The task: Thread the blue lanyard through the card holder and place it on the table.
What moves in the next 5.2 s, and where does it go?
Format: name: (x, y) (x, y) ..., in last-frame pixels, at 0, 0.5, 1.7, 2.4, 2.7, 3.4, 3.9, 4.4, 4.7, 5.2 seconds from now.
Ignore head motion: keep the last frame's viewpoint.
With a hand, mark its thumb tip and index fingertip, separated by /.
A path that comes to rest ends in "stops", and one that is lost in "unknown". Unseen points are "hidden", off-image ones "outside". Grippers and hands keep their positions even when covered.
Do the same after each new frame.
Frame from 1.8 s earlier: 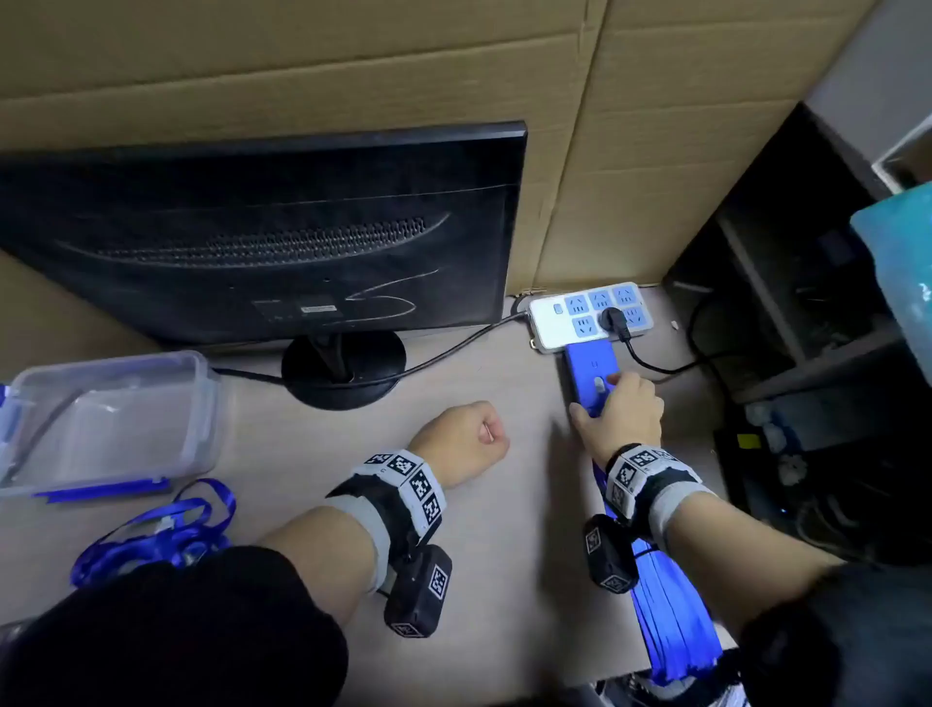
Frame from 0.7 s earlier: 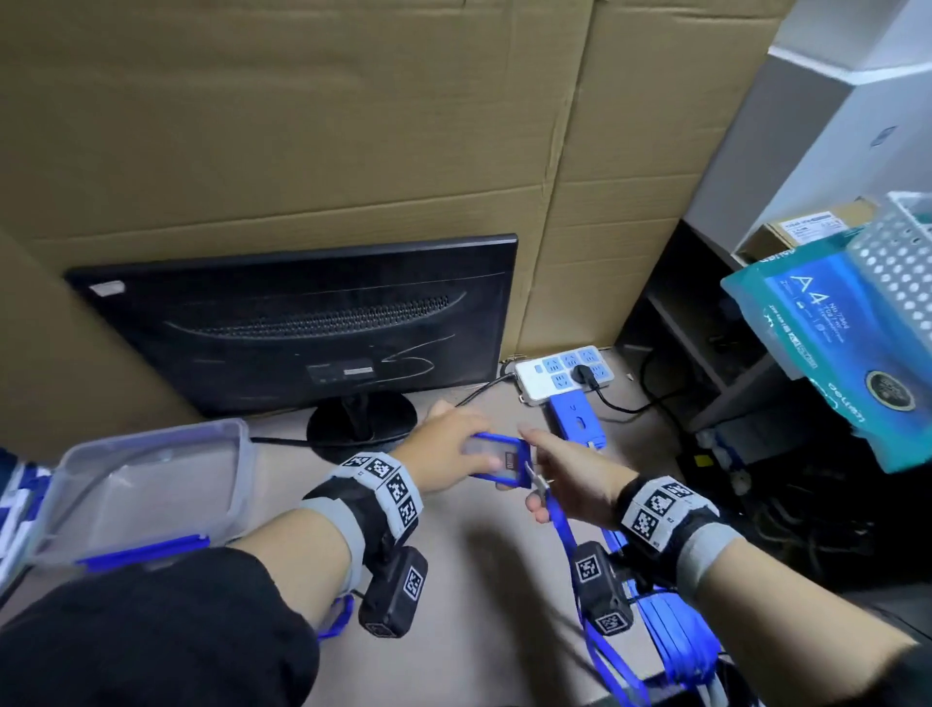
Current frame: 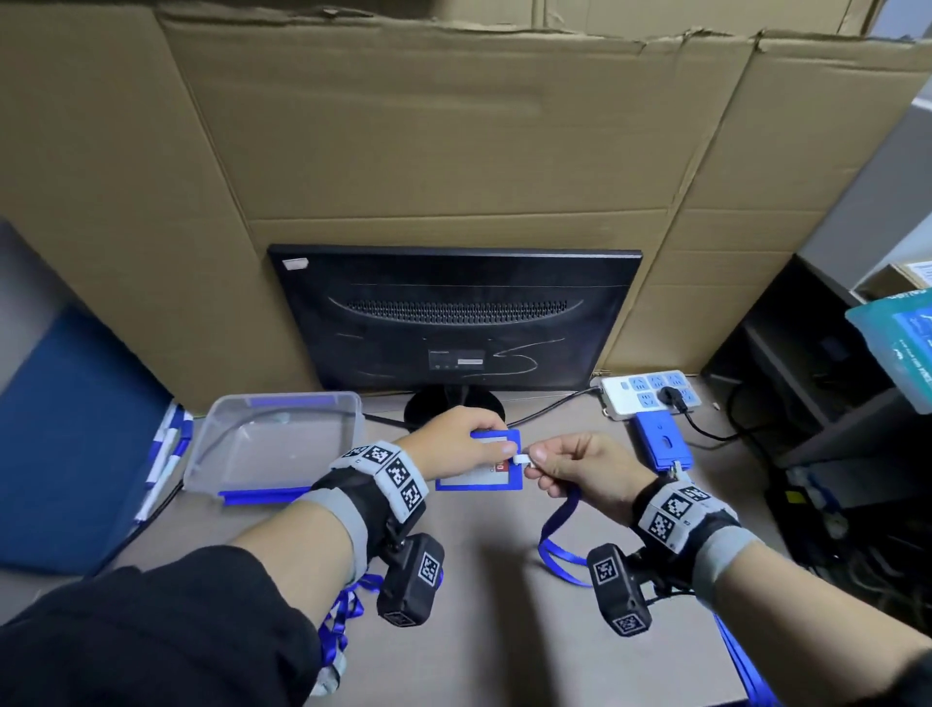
blue card holder with printed card: (485, 464) (479, 476) (478, 406) (235, 432) (237, 451) (272, 530) (273, 515) (309, 423) (417, 429) (497, 457)
blue lanyard: (553, 542) (549, 544) (505, 445) (336, 392) (302, 449) (293, 454) stops
blue lanyard with white clip: hidden hidden hidden hidden hidden hidden (301, 529) (376, 462) (480, 474) (538, 557)
left hand: (513, 446)/(500, 451) (512, 458)/(495, 462) (475, 363)/(490, 396) (247, 440)/(237, 432) (249, 467)/(234, 457) (290, 550)/(296, 537) (304, 514)/(311, 513) (354, 432)/(346, 417) (442, 449)/(446, 433) (528, 487)/(538, 466)
right hand: (533, 458)/(525, 463) (519, 478)/(534, 470) (491, 454)/(499, 471) (321, 402)/(311, 407) (307, 435)/(330, 414) (327, 551)/(316, 552) (305, 540)/(289, 543) (370, 480)/(394, 505) (497, 492)/(486, 471) (531, 470)/(518, 461)

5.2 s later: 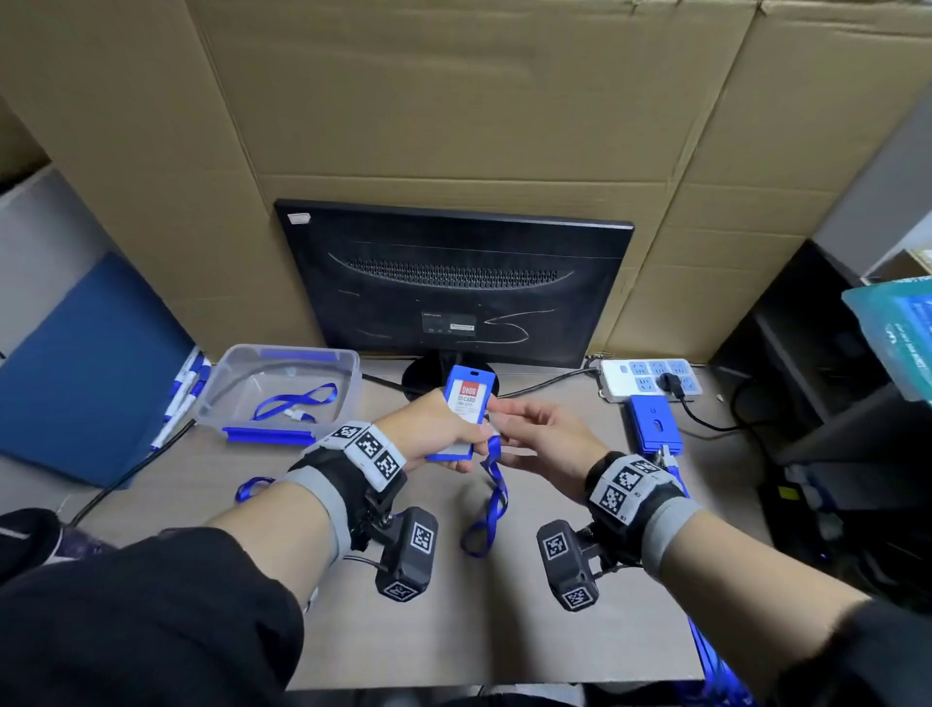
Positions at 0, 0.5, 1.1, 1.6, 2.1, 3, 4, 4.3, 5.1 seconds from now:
blue card holder with printed card: (463, 407) (444, 399) (453, 434) (482, 438) (483, 433) (488, 407) (588, 392) (598, 414) (585, 435)
blue lanyard with white clip: (492, 503) (498, 492) (505, 498) (504, 504) (504, 503) (497, 504) (498, 413) (496, 424) (456, 448)
left hand: (490, 437)/(501, 419) (483, 420)/(483, 404) (471, 394)/(469, 417) (502, 403)/(499, 424) (499, 393)/(498, 415) (492, 377)/(462, 358) (432, 408)/(435, 409) (429, 414)/(418, 419) (426, 438)/(405, 421)
right hand: (495, 422)/(486, 415) (500, 420)/(488, 401) (514, 406)/(510, 393) (520, 406)/(514, 387) (517, 397)/(517, 389) (511, 418)/(506, 404) (573, 409)/(578, 389) (574, 429)/(588, 418) (571, 452)/(589, 440)

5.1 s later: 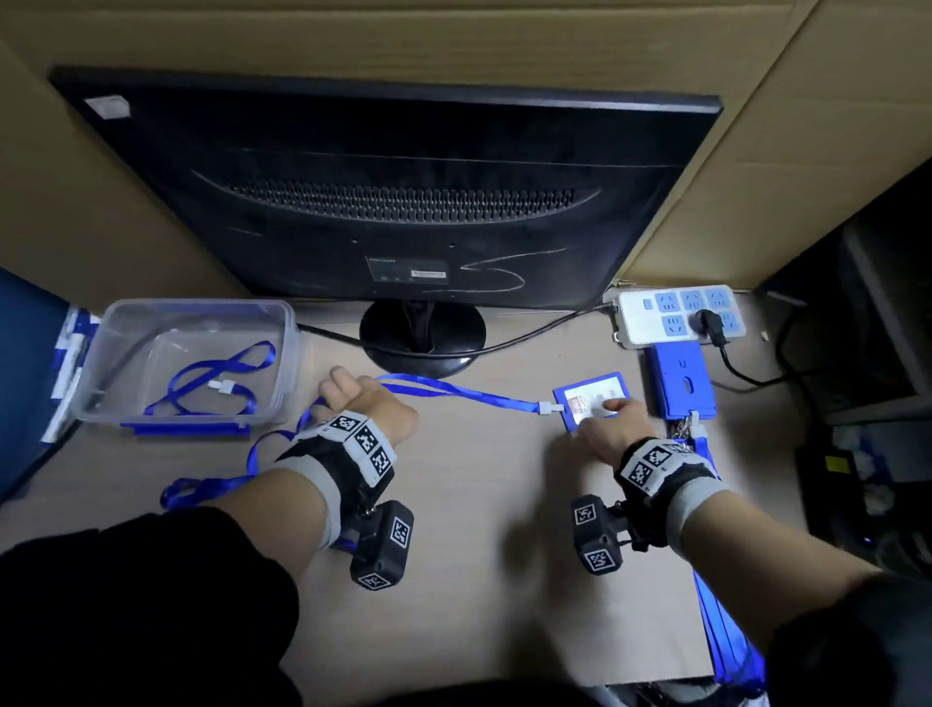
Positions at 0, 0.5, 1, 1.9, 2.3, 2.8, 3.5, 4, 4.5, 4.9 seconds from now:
blue card holder with printed card: (593, 401) (610, 402) stops
blue lanyard with white clip: (437, 389) (439, 397) (439, 403) (389, 396) (436, 405) stops
empty blue card holder: (683, 379) (683, 379) (683, 379) (684, 369) (685, 363) (526, 446) (345, 487) (326, 503) (338, 475) (306, 447)
blue lanyard: hidden hidden hidden hidden hidden (599, 536) (488, 526) (464, 537) (419, 453) (425, 430)
left hand: (389, 423)/(362, 395) (411, 422)/(354, 387) (388, 410)/(344, 402) (532, 375)/(532, 380) (563, 386)/(573, 362) (542, 432)/(525, 428) (386, 460)/(374, 469) (380, 476)/(344, 490) (375, 430)/(352, 485) (338, 390)/(319, 447)
right hand: (574, 427)/(597, 406) (567, 439)/(588, 395) (566, 440)/(592, 407) (670, 396)/(710, 381) (662, 383)/(710, 371) (574, 417)/(546, 456) (420, 486)/(414, 482) (385, 505)/(403, 497) (488, 388)/(477, 362) (429, 478)/(411, 418)

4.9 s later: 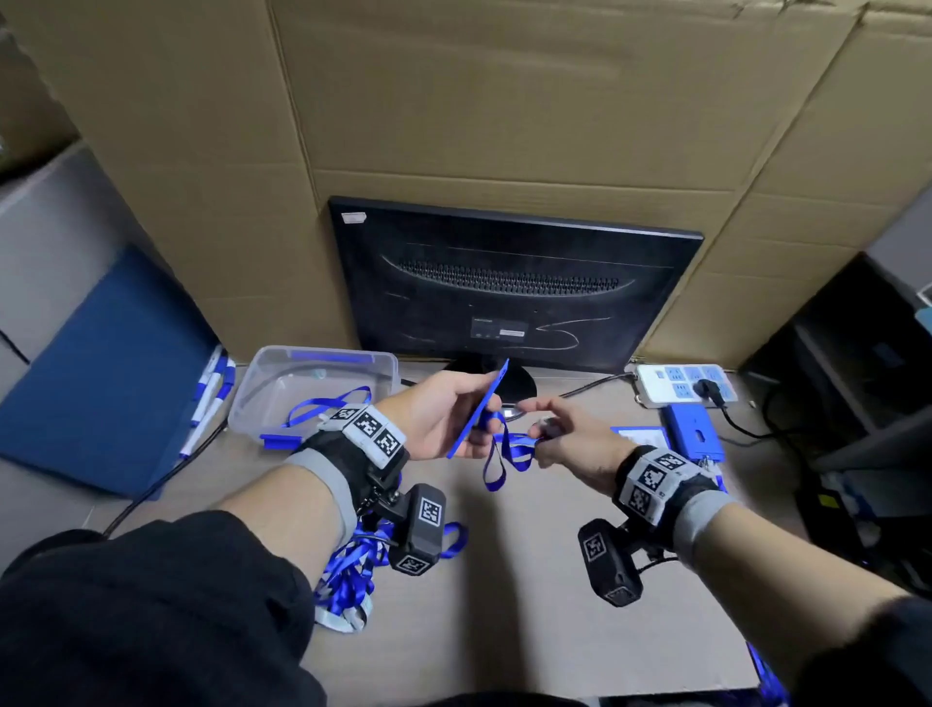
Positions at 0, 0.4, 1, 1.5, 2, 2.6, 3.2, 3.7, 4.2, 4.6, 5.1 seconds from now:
empty blue card holder: (478, 410) (374, 412) (299, 476) (316, 502) (326, 528) (352, 483) (520, 460) (530, 513) (525, 536) (522, 563) (523, 509)
blue lanyard: (508, 449) (453, 408) (357, 378) (356, 395) stops
blue lanyard with metal hook: hidden hidden hidden (400, 532) (401, 533) (418, 558) (586, 484) (615, 492) (590, 532) (634, 578) (570, 540)
left hand: (495, 379)/(486, 410) (374, 379)/(388, 395) (309, 479)/(294, 470) (334, 513)/(326, 501) (340, 550)/(344, 524) (379, 529)/(384, 485) (529, 501)/(529, 479) (552, 518)/(553, 512) (557, 551)/(553, 534) (544, 580)/(557, 580) (546, 514)/(545, 513)
right hand: (536, 459)/(521, 418) (436, 398)/(427, 417) (343, 381)/(363, 367) (398, 505)/(384, 508) (412, 541)/(400, 525) (390, 529)/(392, 522) (652, 417)/(638, 405) (594, 522)/(587, 493) (569, 548)/(576, 521) (543, 582)/(546, 561) (553, 506)/(556, 505)

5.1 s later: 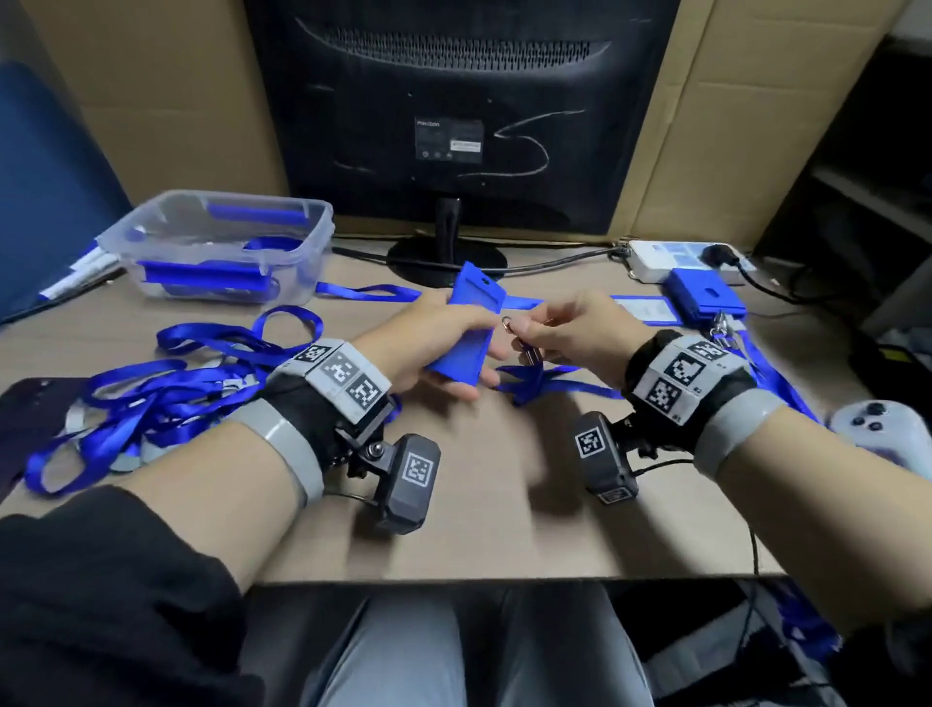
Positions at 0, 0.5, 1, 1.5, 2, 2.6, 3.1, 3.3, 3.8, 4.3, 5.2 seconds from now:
empty blue card holder: (467, 324) (465, 356) (471, 381) (485, 351) (550, 243) (665, 196) (651, 288) (643, 296) (629, 312) (630, 310) (617, 303)
blue lanyard with metal hook: (539, 380) (566, 400) (583, 424) (576, 432) (531, 400) (463, 248) (465, 255) (468, 258) (475, 288) (482, 290) (466, 289)
left hand: (498, 319)/(499, 329) (485, 307)/(490, 339) (508, 341)/(475, 372) (487, 312)/(503, 311) (495, 258)/(490, 295) (476, 295)/(450, 295) (444, 296)/(432, 279) (437, 291)/(432, 280) (437, 313)/(427, 302) (449, 297)/(401, 277) (433, 289)/(411, 268)
right hand: (511, 324)/(518, 338) (529, 338)/(531, 346) (534, 367)/(533, 370) (509, 351)/(508, 339) (547, 290)/(577, 217) (631, 240)/(659, 191) (621, 309)/(643, 284) (618, 314)/(636, 290) (617, 308)/(643, 299) (583, 332)/(614, 328) (594, 324)/(616, 288)

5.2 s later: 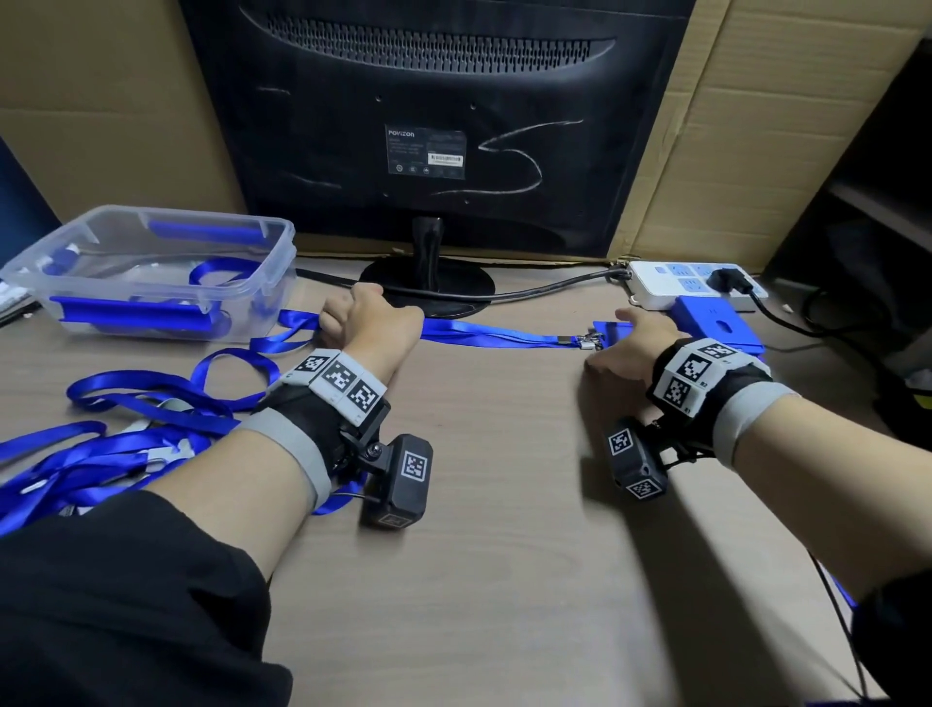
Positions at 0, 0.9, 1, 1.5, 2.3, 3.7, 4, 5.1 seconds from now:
empty blue card holder: (617, 335) (648, 343) (648, 343) (648, 343) hidden hidden hidden hidden
blue lanyard with metal hook: (444, 329) (441, 350) stops
empty blue card holder: (717, 322) (715, 322) (717, 322) (756, 288) (373, 370) (252, 402) (283, 462) (47, 325)
blue lanyard with metal hook: hidden hidden hidden hidden (572, 630) (431, 592) (334, 537) (257, 269)
left hand: (408, 324)/(384, 297) (580, 357)/(581, 367) (586, 358)/(587, 371) (650, 353)/(620, 311) (409, 323)/(407, 327) (286, 338)/(278, 373) (307, 370)/(369, 409) (27, 255)/(60, 277)
right hand: (591, 359)/(615, 316) (688, 351)/(737, 348) (692, 352)/(737, 347) (741, 298)/(771, 287) (451, 353)/(466, 367) (316, 274)/(323, 290) (395, 166)/(372, 182) (242, 276)/(217, 294)

